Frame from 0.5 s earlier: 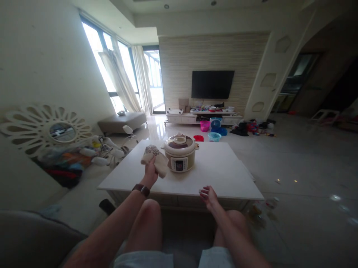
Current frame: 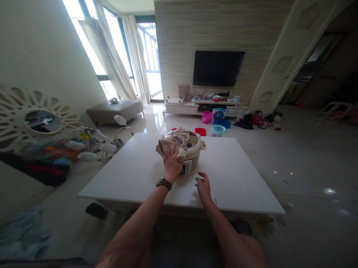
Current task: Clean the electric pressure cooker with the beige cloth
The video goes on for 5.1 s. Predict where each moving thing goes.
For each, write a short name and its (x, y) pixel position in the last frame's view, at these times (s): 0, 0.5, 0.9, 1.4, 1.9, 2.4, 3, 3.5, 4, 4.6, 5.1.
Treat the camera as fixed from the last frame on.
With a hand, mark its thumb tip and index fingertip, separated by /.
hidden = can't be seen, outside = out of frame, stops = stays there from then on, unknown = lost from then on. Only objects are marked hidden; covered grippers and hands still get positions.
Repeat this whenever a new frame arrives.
beige patterned cloth: (172, 144) (158, 151) (163, 160) (164, 167) (167, 170) (172, 170) (169, 168) (166, 167) stops
left hand: (182, 157)/(181, 146) (163, 149)/(159, 148) (168, 159)/(165, 157) (171, 165)/(171, 162) (172, 168)/(173, 167) (180, 170)/(179, 167) unknown
right hand: (197, 177)/(198, 174) (187, 170)/(189, 163) (186, 172)/(189, 162) (185, 173)/(190, 162) (185, 172)/(190, 163) (187, 172)/(189, 163) (183, 175)/(185, 164) (182, 178)/(185, 165) stops

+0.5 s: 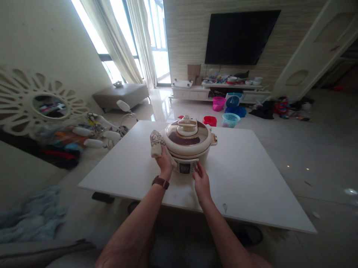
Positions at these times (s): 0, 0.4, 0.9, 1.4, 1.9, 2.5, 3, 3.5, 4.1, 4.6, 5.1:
beige patterned cloth: (158, 145) (165, 156) (166, 163) (169, 167) (175, 169) (171, 166) (168, 164) stops
left hand: (164, 144)/(159, 141) (170, 156)/(167, 152) (173, 162)/(175, 158) (175, 166)/(177, 163) (184, 171)/(183, 166) unknown
right hand: (193, 171)/(196, 161) (191, 173)/(196, 160) (190, 174)/(196, 160) (190, 173)/(197, 161) (192, 173)/(195, 161) (188, 176)/(191, 162) (186, 179)/(191, 163) stops

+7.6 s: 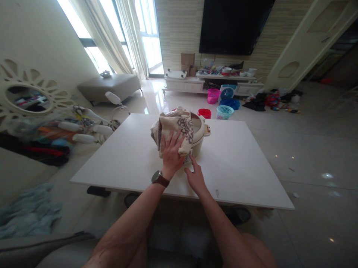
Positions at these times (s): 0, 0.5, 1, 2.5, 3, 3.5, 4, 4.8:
left hand: (184, 149)/(185, 135) (183, 149)/(184, 135) (184, 150)/(185, 135) (184, 150)/(184, 135) (184, 150)/(184, 136) (183, 150)/(184, 136) (183, 150)/(184, 135) (175, 144)/(174, 130)

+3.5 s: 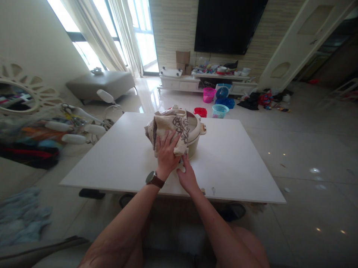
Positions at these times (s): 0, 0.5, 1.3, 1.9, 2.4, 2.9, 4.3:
beige patterned cloth: (169, 129) (169, 129) (162, 128) (149, 133) (152, 151) (157, 156) (146, 138)
left hand: (179, 149)/(180, 134) (179, 149)/(180, 134) (171, 143)/(170, 129) (155, 136)/(151, 132) (160, 152)/(158, 150) (159, 151)/(160, 149) (155, 140)/(153, 137)

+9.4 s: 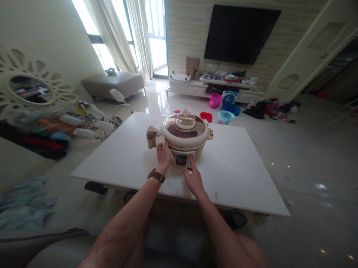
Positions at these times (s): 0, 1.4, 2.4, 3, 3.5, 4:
beige patterned cloth: (156, 138) (156, 139) hidden (169, 165) (170, 162) (162, 133)
right hand: (185, 171)/(189, 155) (184, 173)/(188, 156) (189, 166)/(193, 154) (190, 165)/(194, 153) (201, 161)/(204, 152) (196, 162)/(199, 153)

